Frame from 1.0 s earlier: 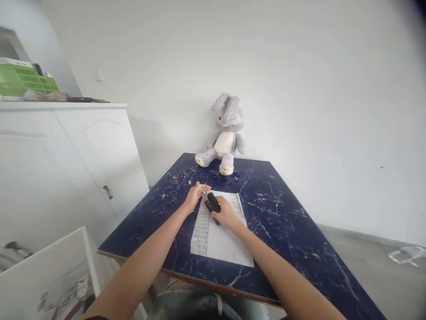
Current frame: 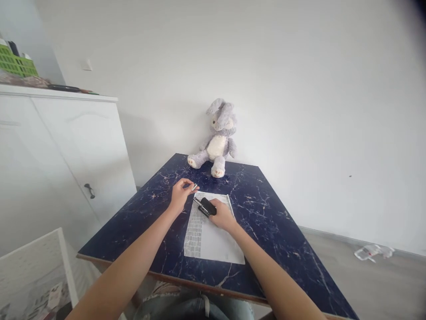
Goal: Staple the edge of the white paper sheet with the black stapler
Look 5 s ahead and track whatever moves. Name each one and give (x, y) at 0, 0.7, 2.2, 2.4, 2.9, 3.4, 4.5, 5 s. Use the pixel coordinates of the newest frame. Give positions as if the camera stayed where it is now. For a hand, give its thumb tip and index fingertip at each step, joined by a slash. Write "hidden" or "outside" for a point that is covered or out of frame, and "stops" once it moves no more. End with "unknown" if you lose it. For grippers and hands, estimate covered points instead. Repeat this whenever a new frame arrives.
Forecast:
black stapler: (207, 208) (211, 212) (208, 208) (211, 208) (209, 208) (209, 208) (199, 214) (208, 204)
left hand: (196, 184)/(192, 183) (187, 180)/(186, 181) (187, 187)/(189, 186) (195, 197)/(195, 192) (201, 203)/(205, 201) (202, 203)/(206, 202) (193, 186)/(205, 196) (202, 191)/(203, 191)
right hand: (211, 214)/(206, 208) (232, 193)/(232, 192) (206, 213)/(207, 204) (209, 213)/(210, 209) (210, 213)/(209, 208) (209, 213)/(209, 208) (196, 220)/(198, 218) (205, 204)/(206, 204)

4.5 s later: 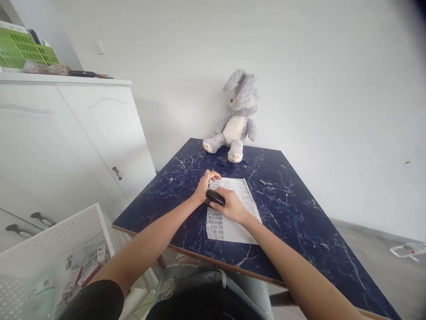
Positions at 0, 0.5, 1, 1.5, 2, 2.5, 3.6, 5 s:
black stapler: (215, 198) (225, 188) (232, 186) (259, 166) (268, 206) (253, 208) (246, 214) (219, 184)
white paper sheet: (231, 213) (231, 213) (231, 213) (231, 213) (230, 209) (215, 202) (213, 200) (214, 204)
left hand: (209, 170)/(221, 180) (219, 176)/(219, 175) (222, 186)/(227, 179) (217, 184)/(218, 178) (214, 187)/(219, 185) (203, 180)/(209, 175) (231, 222)/(241, 209) (194, 168)/(198, 170)
right hand: (212, 203)/(215, 202) (222, 189)/(223, 188) (229, 185)/(229, 184) (253, 165)/(257, 164) (265, 208)/(265, 207) (251, 214)/(255, 214) (244, 221)/(241, 216) (217, 184)/(221, 185)

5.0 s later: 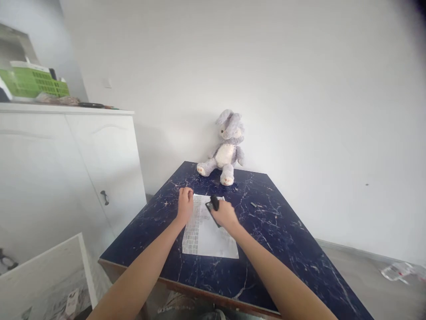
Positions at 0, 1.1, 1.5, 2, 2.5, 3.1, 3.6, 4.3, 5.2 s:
black stapler: (214, 208) (233, 226) (233, 226) (233, 226) (233, 226) (233, 226) (223, 220) (220, 217) (223, 210)
white paper sheet: (210, 228) (252, 257) (232, 246) (236, 245) (183, 238) (219, 241) (227, 238) stops
left hand: (191, 192)/(195, 194) (191, 193)/(194, 194) (189, 194)/(192, 195) (186, 192)/(189, 194) (156, 189)/(160, 189) (194, 197)/(198, 198) (206, 215)/(210, 211) (210, 201)/(213, 204) (202, 195)/(203, 196)
right hand: (213, 207)/(216, 208) (240, 211)/(244, 205) (228, 206)/(233, 201) (230, 206)/(233, 201) (180, 197)/(181, 190) (218, 212)/(211, 204) (228, 228)/(223, 219) (223, 225)/(220, 217) (227, 217)/(224, 210)

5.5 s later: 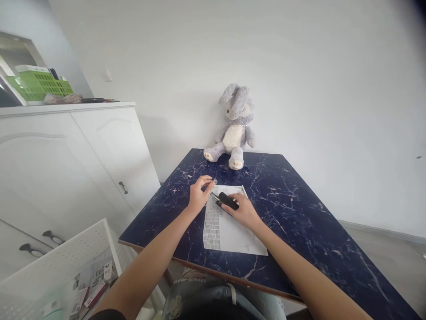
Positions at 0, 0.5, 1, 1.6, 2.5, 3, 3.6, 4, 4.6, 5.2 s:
left hand: (214, 184)/(212, 180) (209, 181)/(209, 181) (190, 179)/(194, 180) (218, 196)/(219, 196) (218, 192)/(218, 195) (213, 201)/(212, 196) (209, 189)/(212, 188) (210, 185)/(215, 187) (220, 196)/(222, 195) (221, 196)/(224, 195)
right hand: (225, 204)/(227, 198) (243, 190)/(239, 188) (266, 190)/(270, 186) (230, 202)/(226, 198) (231, 201)/(226, 198) (231, 200)/(227, 198) (236, 199)/(234, 194) (235, 203)/(233, 194) stops

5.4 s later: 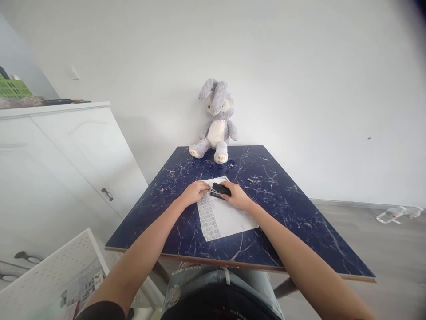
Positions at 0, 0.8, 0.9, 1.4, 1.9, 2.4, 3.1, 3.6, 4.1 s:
black stapler: (220, 191) (215, 187) (212, 189) (248, 202) (254, 207) (254, 207) (254, 207) (225, 198) (225, 199)
white paper sheet: (224, 211) (224, 211) (221, 210) (251, 227) (257, 228) (193, 217) (230, 219) stops
left hand: (208, 190)/(213, 190) (194, 172)/(198, 175) (195, 173)/(198, 177) (202, 179)/(204, 184) (170, 167)/(169, 174) (146, 171)/(147, 180) (177, 170)/(176, 177) (212, 180)/(215, 183) (204, 174)/(211, 180)
right hand: (222, 195)/(217, 185) (215, 191)/(214, 183) (213, 193)/(212, 186) (248, 208)/(249, 199) (241, 188)/(239, 180) (183, 183)/(184, 177) (216, 188)/(212, 184) (232, 210)/(222, 198) (234, 210)/(222, 198)

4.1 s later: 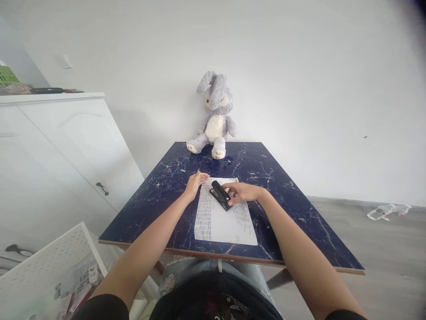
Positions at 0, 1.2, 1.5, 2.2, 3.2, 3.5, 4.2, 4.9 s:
black stapler: (221, 195) (217, 183) (218, 184) (219, 186) (220, 186) (220, 186) (221, 186) (224, 189)
left hand: (200, 169)/(208, 176) (204, 173)/(208, 174) (208, 177)/(209, 178) (207, 173)/(206, 168) (204, 174)/(205, 173) (195, 175)/(197, 174) (185, 185)/(183, 183) (210, 181)/(208, 179)
right hand: (229, 205)/(218, 193) (215, 187)/(207, 180) (217, 187)/(207, 180) (222, 190)/(217, 188) (223, 191)/(217, 186) (224, 191)/(218, 187) (222, 190)/(219, 186) (217, 181)/(217, 170)

